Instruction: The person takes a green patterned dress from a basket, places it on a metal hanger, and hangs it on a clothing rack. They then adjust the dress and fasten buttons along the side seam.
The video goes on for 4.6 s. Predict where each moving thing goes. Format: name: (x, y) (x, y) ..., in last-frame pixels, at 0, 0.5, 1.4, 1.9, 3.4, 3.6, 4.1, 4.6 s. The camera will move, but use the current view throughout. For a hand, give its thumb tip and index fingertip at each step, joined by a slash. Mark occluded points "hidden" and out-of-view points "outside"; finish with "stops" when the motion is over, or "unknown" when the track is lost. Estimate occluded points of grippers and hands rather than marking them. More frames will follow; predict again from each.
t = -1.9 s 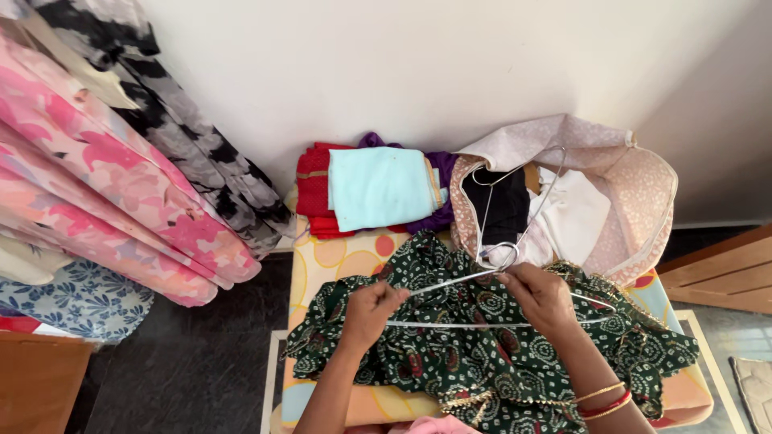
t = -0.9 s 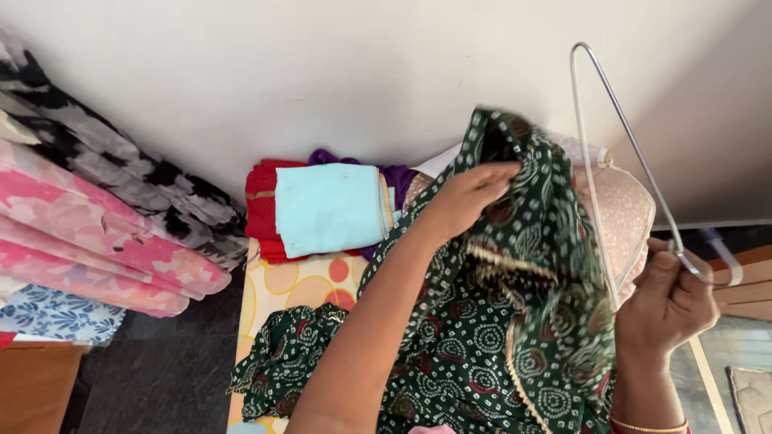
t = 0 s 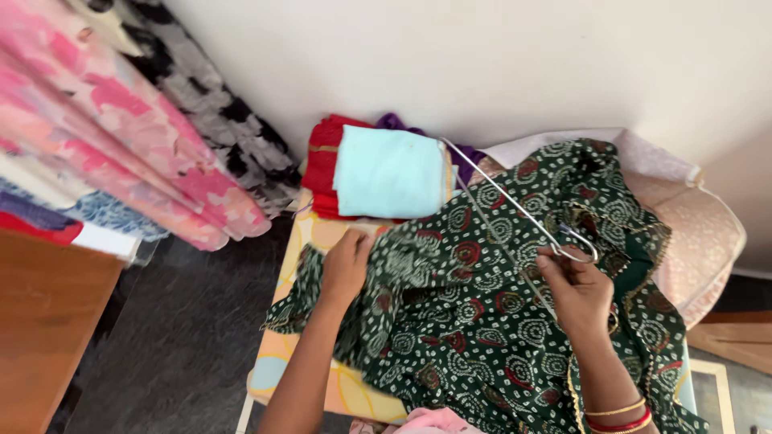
green patterned dress: (495, 301) (488, 323) (498, 310) (479, 314) (473, 317) (465, 317) (489, 347) (501, 406)
metal wire hanger: (525, 235) (487, 195) (495, 238) (448, 234) (514, 294) (514, 289) (491, 283) (495, 263)
left hand: (369, 239)/(366, 237) (448, 246)/(439, 214) (372, 278)/(371, 277) (374, 289)/(355, 271) (391, 221)/(389, 222) (386, 207)/(382, 207) (420, 223)/(407, 224) (398, 251)/(392, 235)
right hand: (541, 259)/(543, 248) (508, 239)/(506, 231) (491, 258)/(504, 244) (446, 254)/(451, 246) (529, 307)/(537, 288) (532, 299)/(537, 280) (507, 288)/(510, 273) (515, 268)/(514, 254)

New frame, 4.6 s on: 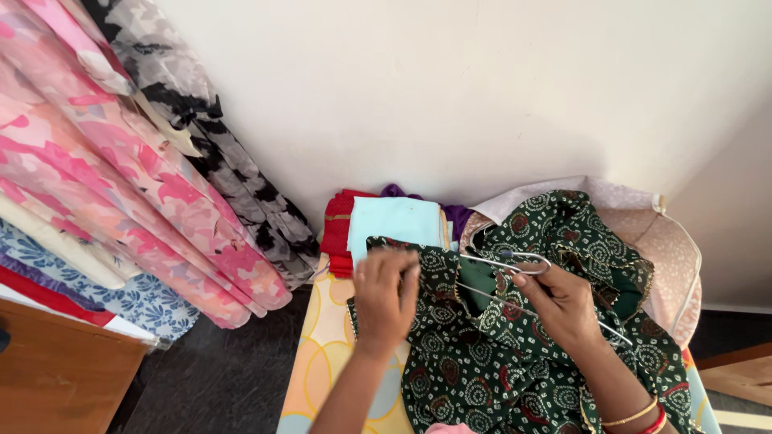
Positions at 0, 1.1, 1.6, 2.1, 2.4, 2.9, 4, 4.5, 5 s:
green patterned dress: (507, 338) (531, 345) (528, 320) (517, 342) (518, 345) (496, 347) (424, 351) (416, 356) (419, 359)
metal wire hanger: (501, 277) (464, 296) (445, 298) (445, 273) (463, 258) (459, 268) (406, 255) (401, 256) (421, 281)
left hand: (419, 269)/(413, 256) (418, 288)/(413, 279) (408, 296)/(402, 286) (399, 276)/(394, 270) (406, 258)/(402, 251) (405, 259)/(399, 253) (362, 238)/(359, 230) (354, 238)/(352, 229) (383, 259)/(382, 253)
right hand: (518, 279)/(516, 269) (522, 266)/(512, 263) (455, 295)/(454, 275) (556, 259)/(552, 255) (600, 272)/(596, 261) (601, 273)/(600, 268) (539, 302)/(543, 281) (533, 312)/(539, 301) (471, 300)/(479, 288)

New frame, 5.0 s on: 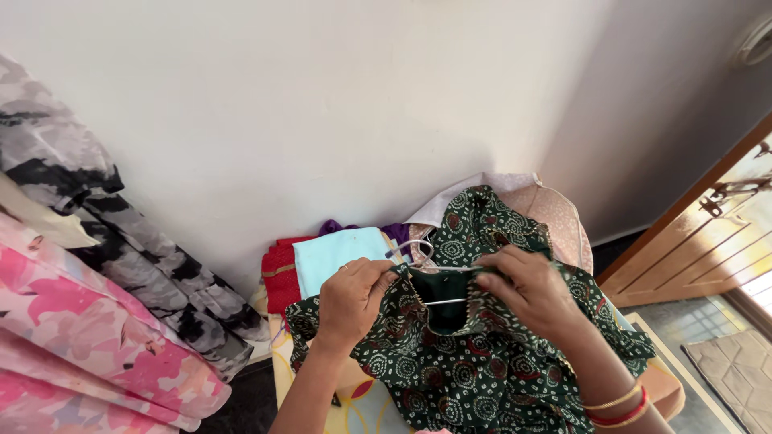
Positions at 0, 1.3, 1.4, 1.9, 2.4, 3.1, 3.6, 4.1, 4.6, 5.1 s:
green patterned dress: (464, 350) outside outside outside outside hidden hidden outside outside outside
metal wire hanger: (434, 280) (594, 343) (616, 377) outside outside hidden outside outside outside outside
left hand: (393, 274)/(389, 268) (488, 385)/(480, 377) outside outside outside unknown
right hand: (483, 278)/(482, 267) (769, 399)/outside outside outside outside unknown

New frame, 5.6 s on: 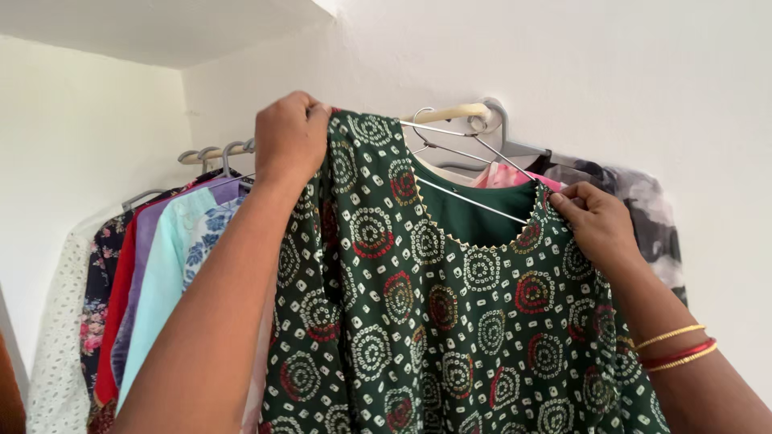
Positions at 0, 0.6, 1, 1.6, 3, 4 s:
green patterned dress: (452, 307) (456, 297) (467, 302) (487, 393) outside (480, 421)
metal wire hanger: (470, 163) (457, 166) (467, 134) (490, 212) stops
left hand: (323, 104)/(318, 113) (321, 166)/(317, 169) (330, 195)/(305, 166) (283, 428)/(281, 411) outside outside
right hand: (555, 197)/(558, 203) (562, 180)/(569, 179) (599, 157)/(599, 146) (665, 406)/(681, 387) outside outside

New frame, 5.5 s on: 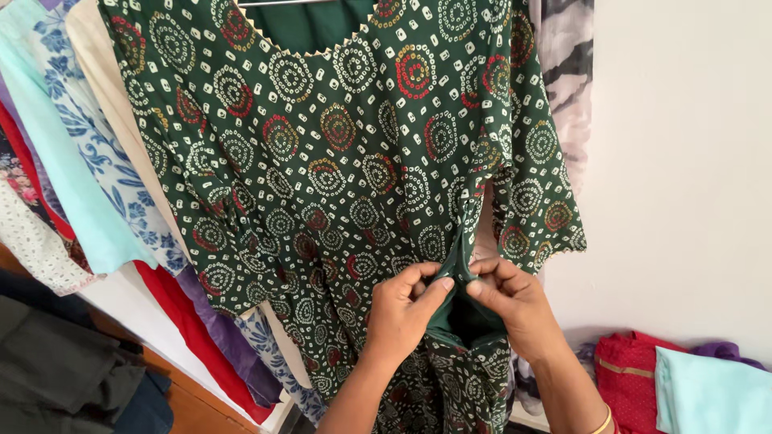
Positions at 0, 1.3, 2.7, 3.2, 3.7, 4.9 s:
green patterned dress: (350, 205) (351, 183) (339, 183) (344, 185) (341, 184) (359, 180)
left hand: (446, 284)/(442, 275) (455, 275)/(456, 256) (429, 267)/(431, 269) (426, 275)/(428, 279) (414, 268)/(415, 270) (466, 263)/(464, 262)
right hand: (476, 284)/(471, 274) (484, 284)/(475, 272) (447, 289)/(453, 259) (442, 287)/(441, 267) (442, 285)/(439, 268) (518, 360)/(512, 362)

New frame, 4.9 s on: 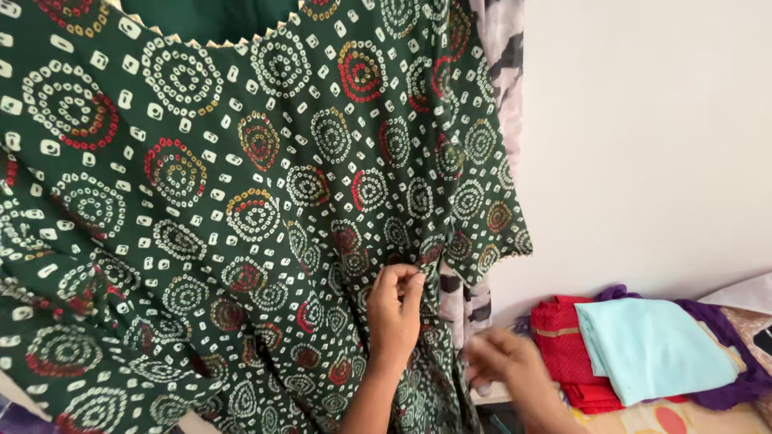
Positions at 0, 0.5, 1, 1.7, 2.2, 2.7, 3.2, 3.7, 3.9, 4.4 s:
green patterned dress: (277, 217) (273, 229) (262, 254) (253, 270) (280, 272) (269, 263) (237, 230) (250, 249) (251, 241) (233, 243)
left hand: (419, 276)/(415, 275) (448, 273)/(429, 254) (397, 294)/(400, 289) (379, 354)/(372, 349) (410, 401)/(411, 408) (423, 403)/(420, 408) (379, 249)/(365, 226) (427, 280)/(416, 270) (429, 280)/(420, 271) (437, 249)/(419, 254)
right hand: (479, 350)/(473, 354) (623, 370)/(632, 367) (490, 343)/(482, 331) (415, 308)/(418, 301) (438, 325)/(440, 316) (430, 410)/(424, 367) (427, 398)/(414, 364) (453, 303)/(456, 275) (436, 276)/(438, 255) (440, 276)/(444, 271)

